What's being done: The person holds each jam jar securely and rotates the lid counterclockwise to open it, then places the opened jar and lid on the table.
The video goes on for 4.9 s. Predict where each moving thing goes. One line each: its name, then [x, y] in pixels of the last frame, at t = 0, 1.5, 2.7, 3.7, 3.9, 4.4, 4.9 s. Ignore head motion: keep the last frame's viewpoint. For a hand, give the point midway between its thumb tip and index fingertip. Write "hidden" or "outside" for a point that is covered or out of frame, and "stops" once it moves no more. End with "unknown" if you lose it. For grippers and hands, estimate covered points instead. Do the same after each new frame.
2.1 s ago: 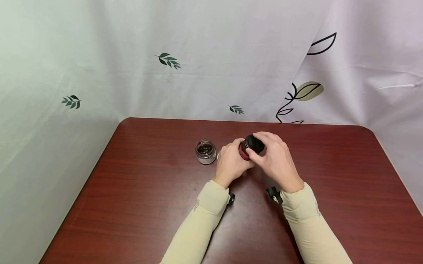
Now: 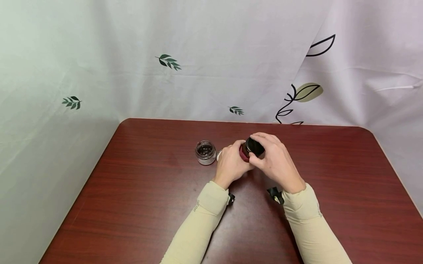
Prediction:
black jar lid with white lining: [255, 147] [255, 146] [261, 142] [269, 139] stops
right hand: [250, 146] [250, 146] [256, 140] [266, 136] stops

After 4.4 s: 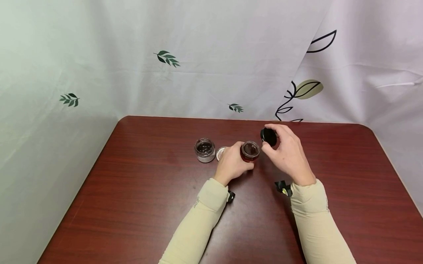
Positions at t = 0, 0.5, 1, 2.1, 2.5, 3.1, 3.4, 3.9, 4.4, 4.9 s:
black jar lid with white lining: [269, 137] [269, 138] [271, 139] [271, 141] [270, 144] [268, 149] [266, 151] [264, 154] [262, 157] [262, 157]
right hand: [266, 135] [265, 135] [267, 135] [268, 140] [267, 142] [265, 149] [264, 150] [261, 154] stops

